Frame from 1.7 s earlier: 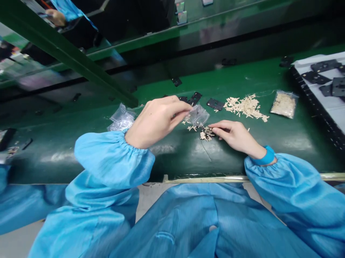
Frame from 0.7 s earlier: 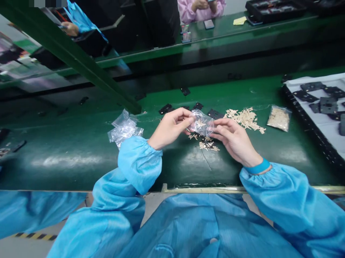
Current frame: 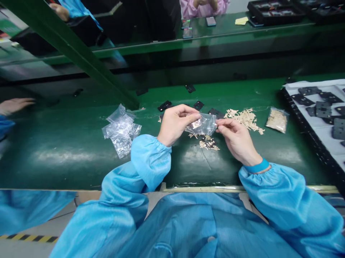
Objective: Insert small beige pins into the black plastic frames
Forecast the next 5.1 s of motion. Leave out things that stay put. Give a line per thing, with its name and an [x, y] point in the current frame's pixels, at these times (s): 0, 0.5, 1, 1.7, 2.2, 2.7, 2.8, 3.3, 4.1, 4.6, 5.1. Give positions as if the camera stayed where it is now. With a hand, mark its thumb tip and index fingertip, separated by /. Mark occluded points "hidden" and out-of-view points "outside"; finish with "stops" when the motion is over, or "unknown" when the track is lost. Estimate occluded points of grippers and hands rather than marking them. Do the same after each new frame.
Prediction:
small clear plastic bag: [202, 125] [207, 123] [213, 125] [211, 123] [212, 126] [212, 123] [212, 123] [211, 121] [211, 122] [128, 123] [119, 130]
left hand: [204, 116]/[199, 114] [206, 119]/[203, 116] [213, 122]/[208, 121] [213, 124]/[209, 114] [215, 125]/[206, 123] [211, 121]/[207, 119] [212, 121]/[208, 119] [209, 122]/[205, 120] [203, 119]/[204, 119] [116, 120]/[116, 117] [107, 139]/[105, 129]
right hand: [218, 126]/[218, 123] [214, 123]/[210, 119] [212, 127]/[210, 122] [213, 124]/[214, 126] [211, 127]/[211, 128] [208, 130]/[207, 123] [209, 129]/[208, 123] [216, 123]/[216, 124] [217, 122]/[217, 123] [212, 134]/[208, 136] [208, 130]/[210, 132]

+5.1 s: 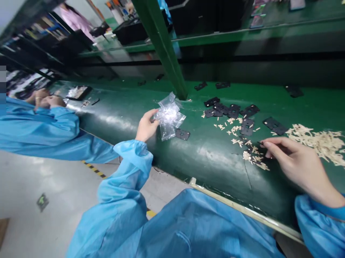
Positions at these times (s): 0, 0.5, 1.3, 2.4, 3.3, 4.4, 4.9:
small beige pin: [262, 143] [267, 130] [271, 130] [270, 133] [283, 130] [277, 132] [277, 132]
left hand: [158, 120]/[158, 110] [266, 127]/[262, 126] [273, 130]/[268, 131] [269, 132]/[265, 131] [274, 130]/[279, 129] [272, 131]/[272, 132] [270, 130]/[272, 132]
right hand: [266, 143]/[264, 145] [274, 131]/[266, 134] [272, 132]/[272, 134] [273, 136]/[272, 139] [285, 136]/[281, 137] [278, 133]/[274, 134] [280, 133]/[279, 134]

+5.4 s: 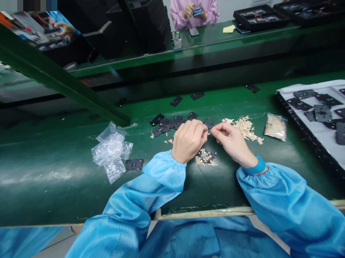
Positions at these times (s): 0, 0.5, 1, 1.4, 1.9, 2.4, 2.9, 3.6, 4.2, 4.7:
black plastic frame: [197, 95] [197, 95] [204, 89] [202, 126] [203, 129] [205, 129] [206, 129] [201, 126] [202, 127] [203, 128]
small beige pin: [210, 130] [223, 120] [225, 119] [210, 134] [208, 138] [207, 138] [207, 136] [208, 133] [209, 134] [208, 136]
left hand: [203, 129]/[205, 130] [204, 108]/[204, 109] [204, 93]/[205, 94] [204, 129]/[201, 128] [201, 133]/[203, 132] [201, 133]/[202, 133] [202, 133]/[204, 131] [201, 127]/[201, 126] [203, 129]/[202, 127] [202, 132]/[202, 133]
right hand: [211, 131]/[211, 133] [224, 121]/[224, 123] [226, 119]/[225, 121] [213, 138]/[212, 136] [211, 141]/[211, 139] [211, 141]/[211, 139] [208, 139]/[210, 139] [207, 130]/[212, 137] [208, 134]/[211, 136] [206, 136]/[210, 137]

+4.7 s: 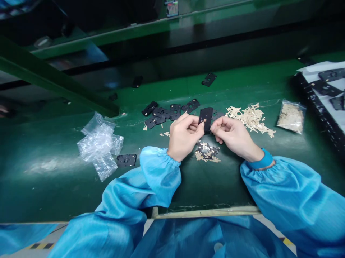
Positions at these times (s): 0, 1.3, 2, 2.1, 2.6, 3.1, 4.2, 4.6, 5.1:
small beige pin: [210, 129] [209, 129] [211, 128] [211, 128] [212, 127] [212, 126] [211, 126] [215, 124] [215, 129]
right hand: [209, 129]/[213, 130] [208, 129]/[212, 132] [209, 127]/[214, 130] [210, 127]/[214, 131] [211, 126]/[215, 132] [211, 125]/[214, 130] [211, 125]/[215, 129] [216, 126]/[218, 131] [215, 129]/[218, 134]

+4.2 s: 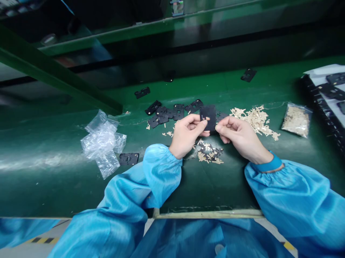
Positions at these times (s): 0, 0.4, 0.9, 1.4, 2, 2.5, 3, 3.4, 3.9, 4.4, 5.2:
black plastic frame: [208, 118] [214, 117] [217, 118] [221, 119] [218, 118] [223, 118] [213, 119] [208, 119] [211, 118] [257, 65] [257, 65]
black plastic frame: hidden hidden hidden hidden hidden hidden hidden hidden hidden [196, 105] [197, 88]
left hand: [211, 121]/[207, 121] [212, 122]/[208, 121] [213, 123]/[209, 122] [216, 123]/[211, 124] [214, 123]/[209, 126] [216, 124]/[210, 124] [213, 122]/[209, 121] [213, 120]/[208, 120] [212, 121]/[207, 123] [198, 99]/[199, 103] [198, 90]/[197, 84]
right hand: [215, 126]/[219, 130] [221, 127]/[222, 133] [220, 130]/[222, 135] [222, 130]/[224, 136] [217, 133]/[219, 134] [223, 129]/[222, 135] [217, 130]/[218, 133] [216, 131]/[217, 132] [214, 134]/[217, 132] [224, 101]/[222, 106] [209, 135]/[209, 137]

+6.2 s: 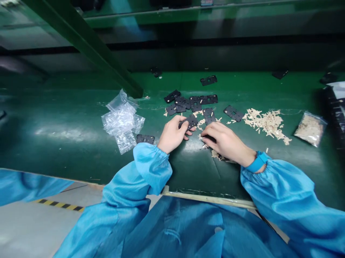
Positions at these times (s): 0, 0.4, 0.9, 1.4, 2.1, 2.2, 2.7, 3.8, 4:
black plastic frame: [188, 123] [194, 128] [198, 124] [217, 107] [228, 111] [228, 112] stops
small beige pin: [201, 135] [211, 128] [228, 124] [235, 121] [235, 118] [234, 119] stops
left hand: [188, 122]/[188, 122] [192, 124]/[195, 127] [195, 121]/[199, 122] [216, 108]/[222, 96] [234, 118]/[232, 121] [233, 119]/[231, 122] [234, 118]/[237, 119] [235, 121]/[236, 123] [235, 121]/[236, 122]
right hand: [203, 139]/[202, 139] [213, 131]/[212, 133] [231, 124]/[232, 125] [242, 115]/[237, 118] [237, 118]/[237, 119] [236, 119]/[236, 121] [236, 119]/[237, 121] [238, 120]/[238, 122] [238, 121]/[237, 122]

